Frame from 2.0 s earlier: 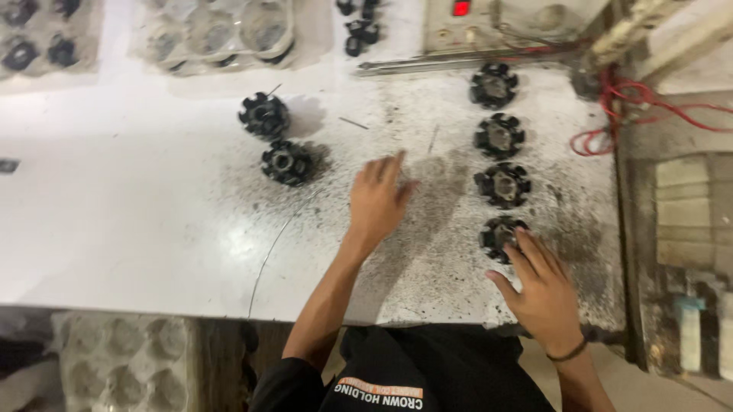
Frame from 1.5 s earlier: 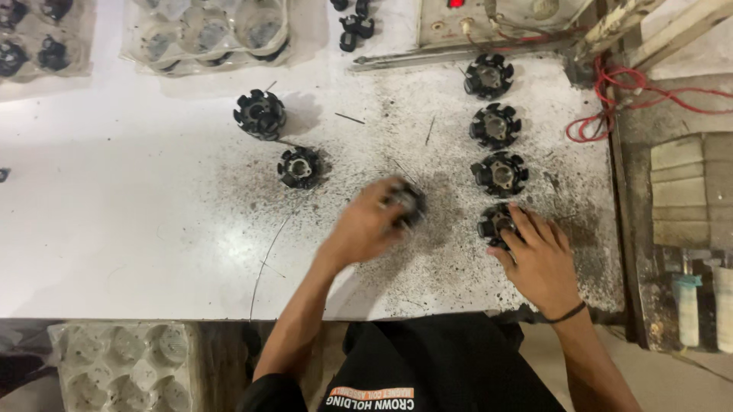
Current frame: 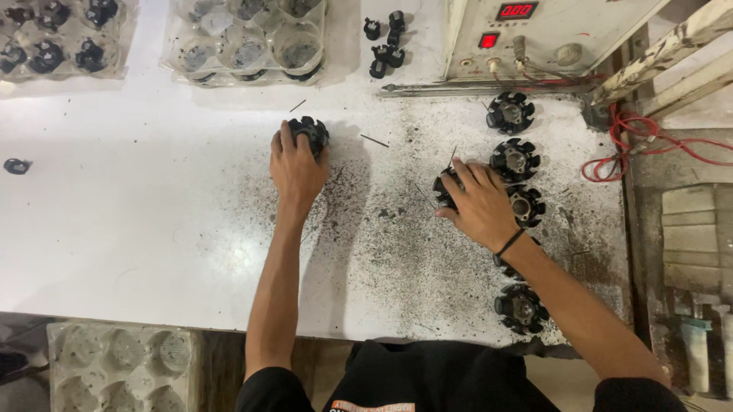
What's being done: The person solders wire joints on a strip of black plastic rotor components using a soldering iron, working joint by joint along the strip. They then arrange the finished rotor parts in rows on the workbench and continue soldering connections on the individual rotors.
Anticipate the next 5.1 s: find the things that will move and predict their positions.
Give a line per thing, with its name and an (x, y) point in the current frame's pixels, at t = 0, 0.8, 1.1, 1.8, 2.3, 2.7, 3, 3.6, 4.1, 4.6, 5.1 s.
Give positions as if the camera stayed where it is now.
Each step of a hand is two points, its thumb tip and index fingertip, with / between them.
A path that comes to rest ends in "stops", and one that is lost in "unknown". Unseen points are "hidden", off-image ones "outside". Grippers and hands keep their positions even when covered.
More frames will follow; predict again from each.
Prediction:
black round rotor with metal hub: (454, 188) (455, 218) (451, 202) (455, 202) (455, 202) (455, 202) (456, 202) (458, 209) stops
black round rotor with metal hub: (307, 136) (453, 161) stops
black round rotor with metal hub: hidden (334, 148) (334, 148) (448, 252) (454, 252) stops
black round rotor with metal hub: hidden hidden hidden (339, 152) (439, 316) (460, 304) stops
white soldering iron with teal collar: (698, 347) (698, 347) (698, 347) (698, 347) (698, 347) (698, 347) (698, 347) (702, 354) (693, 401) (579, 351) (581, 349)
thin solder wire: (285, 272) (285, 272) (285, 272) (285, 272) (285, 272) (285, 272) (285, 272) (293, 280) (313, 290) (375, 311) (440, 334)
left hand: (324, 149)/(305, 137) (451, 183)/(451, 163) (397, 162)/(379, 140) (391, 193)/(375, 171) (431, 344)/(432, 315) (445, 281)/(452, 254) (446, 226)/(449, 205) (318, 213)/(319, 206) (335, 208)/(341, 209) (543, 352)/(558, 353) (551, 357)/(569, 353)
right hand: (437, 211)/(447, 177) (443, 240)/(459, 222) (445, 234)/(459, 206) (448, 278)/(456, 251) (457, 281)/(467, 266) (444, 330)/(460, 310) (442, 321)/(460, 298) (693, 370)/(713, 362) (671, 393)/(694, 404) (561, 348)/(588, 350) (585, 385)/(581, 329)

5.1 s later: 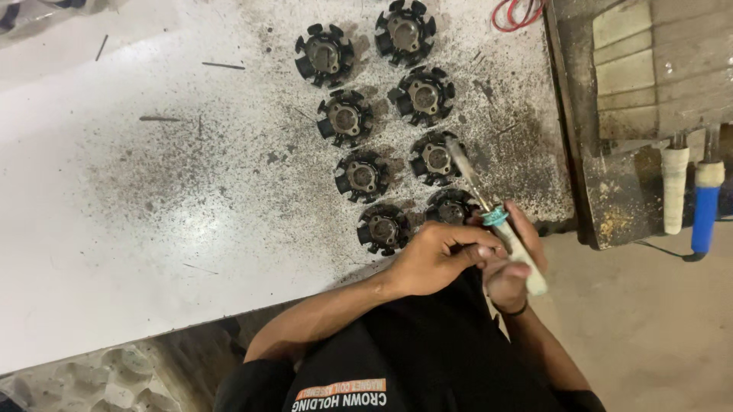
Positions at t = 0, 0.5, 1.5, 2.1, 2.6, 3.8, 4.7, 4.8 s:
white soldering iron with teal collar: (507, 237) (540, 295) (564, 252) (539, 225) (520, 229) (506, 141) (513, 67) (510, 65)
thin solder wire: (361, 270) (339, 269) hidden hidden (354, 239) (353, 250) (325, 239) (327, 242)
left hand: (483, 251)/(500, 242) (425, 235)/(434, 224) (405, 225)/(413, 213) (417, 199)/(426, 180) (423, 201)/(431, 182) (415, 137)/(422, 122) (383, 65)/(395, 46) (387, 68)/(399, 51)
right hand: (518, 269)/(513, 208) (522, 292)/(525, 273) (547, 252)/(545, 235) (525, 223)/(526, 208) (497, 221)/(505, 204) (490, 138)/(500, 119) (503, 65)/(502, 48) (499, 65)/(498, 47)

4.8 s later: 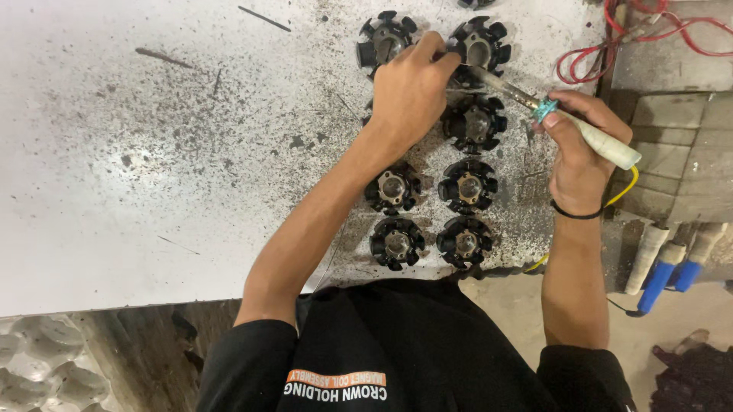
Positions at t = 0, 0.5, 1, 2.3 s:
white soldering iron with teal collar: (568, 124) (581, 76) (592, 31) (503, 98)
thin solder wire: (337, 245) (336, 249) (329, 243) (327, 218)
left hand: (432, 76)/(450, 63) (453, 67)/(463, 52) outside (354, 66)/(365, 47)
right hand: (551, 116)/(554, 98) (565, 77)/(565, 63) (575, 24)/(577, 0) (487, 91)/(484, 71)

